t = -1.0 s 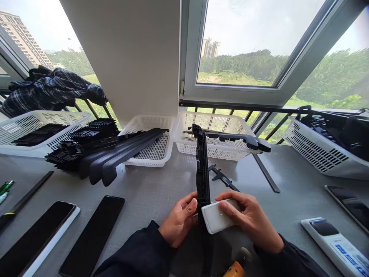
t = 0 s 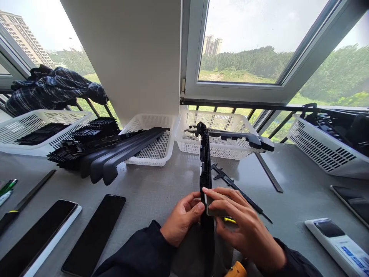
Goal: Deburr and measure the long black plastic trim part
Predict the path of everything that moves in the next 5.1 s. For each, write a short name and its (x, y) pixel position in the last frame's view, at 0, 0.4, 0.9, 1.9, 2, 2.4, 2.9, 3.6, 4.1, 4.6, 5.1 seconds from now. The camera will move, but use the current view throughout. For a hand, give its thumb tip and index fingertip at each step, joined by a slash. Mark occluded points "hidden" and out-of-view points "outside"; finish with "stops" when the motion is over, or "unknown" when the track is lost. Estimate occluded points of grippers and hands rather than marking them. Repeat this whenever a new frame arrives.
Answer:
long black plastic trim part: (206, 185) (204, 185) (206, 184) (201, 176) (203, 174) (204, 174) (211, 181) (206, 183) (195, 176) (198, 175) (209, 179)
white sanding block: (210, 205) (214, 204) (214, 216) (209, 207) (210, 202) (211, 211) (224, 213) (222, 223) (207, 230) (208, 227) (216, 214)
left hand: (204, 203)/(209, 194) (205, 204)/(206, 198) (204, 205)/(210, 199) (199, 196)/(204, 195) (199, 196)/(205, 200) (199, 197)/(207, 207) (214, 218)/(212, 230) (205, 205)/(209, 214) (194, 194)/(198, 204) (195, 195)/(200, 207) (202, 199)/(206, 212)
right hand: (220, 212)/(211, 213) (222, 211)/(212, 211) (216, 221)/(210, 220) (211, 214)/(200, 214) (213, 208)/(204, 206) (212, 216)/(205, 209) (218, 197)/(227, 205) (215, 205)/(227, 214) (203, 212)/(213, 225) (203, 218)/(211, 227) (210, 205)/(218, 212)

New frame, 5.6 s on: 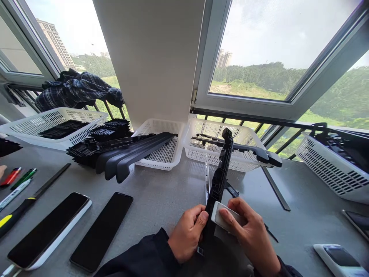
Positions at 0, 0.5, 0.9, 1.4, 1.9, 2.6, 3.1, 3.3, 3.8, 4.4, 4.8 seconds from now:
long black plastic trim part: (218, 189) (205, 191) (204, 192) (203, 187) (201, 185) (197, 182) (200, 185) (200, 182) (204, 178) (194, 178) (194, 177)
white sanding block: (225, 217) (222, 217) (220, 217) (209, 229) (212, 221) (217, 215) (226, 217) (213, 217) (220, 212) (211, 223) (213, 222)
left hand: (211, 209)/(210, 224) (226, 227)/(223, 234) (225, 230)/(219, 237) (228, 240)/(222, 232) (217, 224)/(219, 226) (211, 217)/(216, 217) (216, 221)/(216, 228) (214, 224)/(214, 229) (218, 226)/(221, 227) (209, 218)/(213, 221) (209, 217)/(213, 218)
right hand: (220, 209)/(228, 217) (220, 212)/(225, 217) (213, 221)/(222, 223) (202, 240)/(212, 232) (207, 233)/(214, 222) (212, 220)/(215, 203) (222, 224)/(230, 223) (210, 226)/(220, 227) (214, 219)/(223, 219) (206, 232)/(218, 229) (209, 233)/(218, 229)

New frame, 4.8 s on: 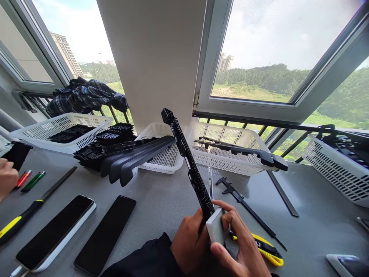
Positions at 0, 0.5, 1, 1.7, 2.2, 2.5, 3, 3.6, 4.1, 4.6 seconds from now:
long black plastic trim part: (197, 181) (193, 181) (205, 181) (205, 180) (206, 181) (207, 182) (209, 182) (207, 179) (208, 179) (205, 182)
white sanding block: (216, 228) (223, 230) (225, 223) (230, 220) (230, 221) (234, 216) (236, 213) (223, 219) (230, 211) (230, 222)
left hand: (212, 222)/(217, 223) (199, 207)/(206, 211) (206, 211)/(218, 224) (215, 217)/(218, 230) (215, 215)/(217, 240) (217, 218)/(217, 245) (217, 217)/(218, 240) (214, 214)/(217, 230) (216, 220)/(216, 236) (213, 218)/(218, 232)
right hand: (213, 239)/(222, 235) (210, 242)/(215, 218) (215, 229)/(219, 215) (218, 221)/(222, 212) (218, 221)/(222, 211) (222, 218)/(229, 210) (233, 215)/(239, 214) (229, 226)/(217, 215) (230, 218)/(222, 204) (232, 229)/(223, 214)

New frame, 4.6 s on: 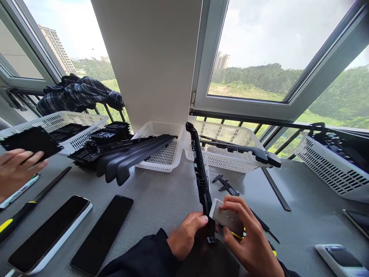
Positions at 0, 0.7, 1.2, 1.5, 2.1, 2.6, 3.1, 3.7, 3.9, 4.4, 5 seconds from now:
long black plastic trim part: (202, 180) (199, 182) (195, 181) (195, 180) (213, 183) (212, 183) (210, 182) (208, 181) stops
white sanding block: (226, 218) (222, 220) (223, 218) (224, 219) (223, 226) (218, 229) (217, 228) (218, 221) (222, 234) (220, 229) (218, 224)
left hand: (210, 215)/(215, 227) (213, 216)/(216, 210) (212, 215)/(211, 205) (210, 211)/(211, 201) (212, 210)/(221, 219) (208, 207)/(212, 218) (204, 204)/(210, 214) (220, 229)/(214, 209) (226, 238)/(218, 209) (218, 237)/(217, 205) (221, 230)/(214, 208)
right hand: (228, 224)/(220, 211) (219, 226)/(214, 219) (217, 220)/(215, 213) (216, 218)/(219, 213) (217, 231)/(215, 227) (215, 233)/(209, 228) (215, 233)/(207, 229) (217, 227)/(210, 214) (220, 238)/(200, 220) (213, 248)/(194, 220) (215, 233)/(198, 224)

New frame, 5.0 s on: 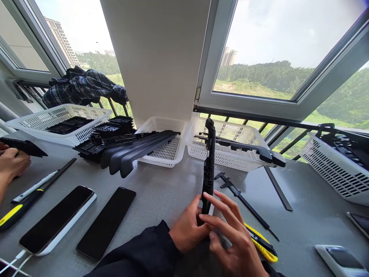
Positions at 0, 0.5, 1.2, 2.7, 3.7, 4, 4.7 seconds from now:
left hand: (222, 225)/(215, 203) (220, 232)/(219, 216) (222, 231)/(223, 208) (219, 238)/(225, 202) (219, 247)/(224, 206) (224, 249)/(220, 195) (230, 244)/(225, 197)
right hand: (215, 228)/(199, 219) (203, 207)/(193, 207) (200, 206)/(191, 204) (201, 209)/(191, 207) (207, 215)/(200, 213) (206, 214)/(200, 221) (204, 215)/(202, 223)

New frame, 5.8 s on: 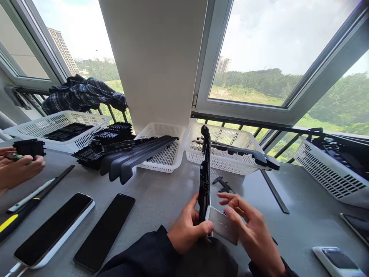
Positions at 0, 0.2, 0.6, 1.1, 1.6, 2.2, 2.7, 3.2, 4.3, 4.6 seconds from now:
long black plastic trim part: (205, 181) (203, 182) (203, 181) (203, 180) (206, 178) (197, 194) (201, 195) (203, 195) (202, 190) (202, 190)
white sanding block: (221, 225) (218, 217) (218, 219) (214, 219) (218, 218) (232, 247) stops
yellow and black utility knife: (261, 244) (261, 244) (261, 244) (261, 244) (261, 244) (261, 244) (246, 227) (221, 218) (213, 214) (213, 214)
left hand: (217, 226)/(211, 196) (210, 217)/(212, 197) (202, 201)/(210, 203) (201, 201)/(207, 200) (181, 188)/(199, 184) (181, 184)/(196, 181) (186, 190)/(201, 184) (184, 189)/(204, 187) (174, 185)/(204, 186) (174, 186)/(204, 187)
right hand: (225, 206)/(228, 220) (212, 210)/(217, 218) (212, 213)/(218, 222) (208, 213)/(209, 211) (209, 209)/(209, 207) (231, 200)/(226, 200) (239, 233)/(239, 229) (209, 222)/(208, 212) (221, 221)/(209, 207) (221, 221)/(209, 209)

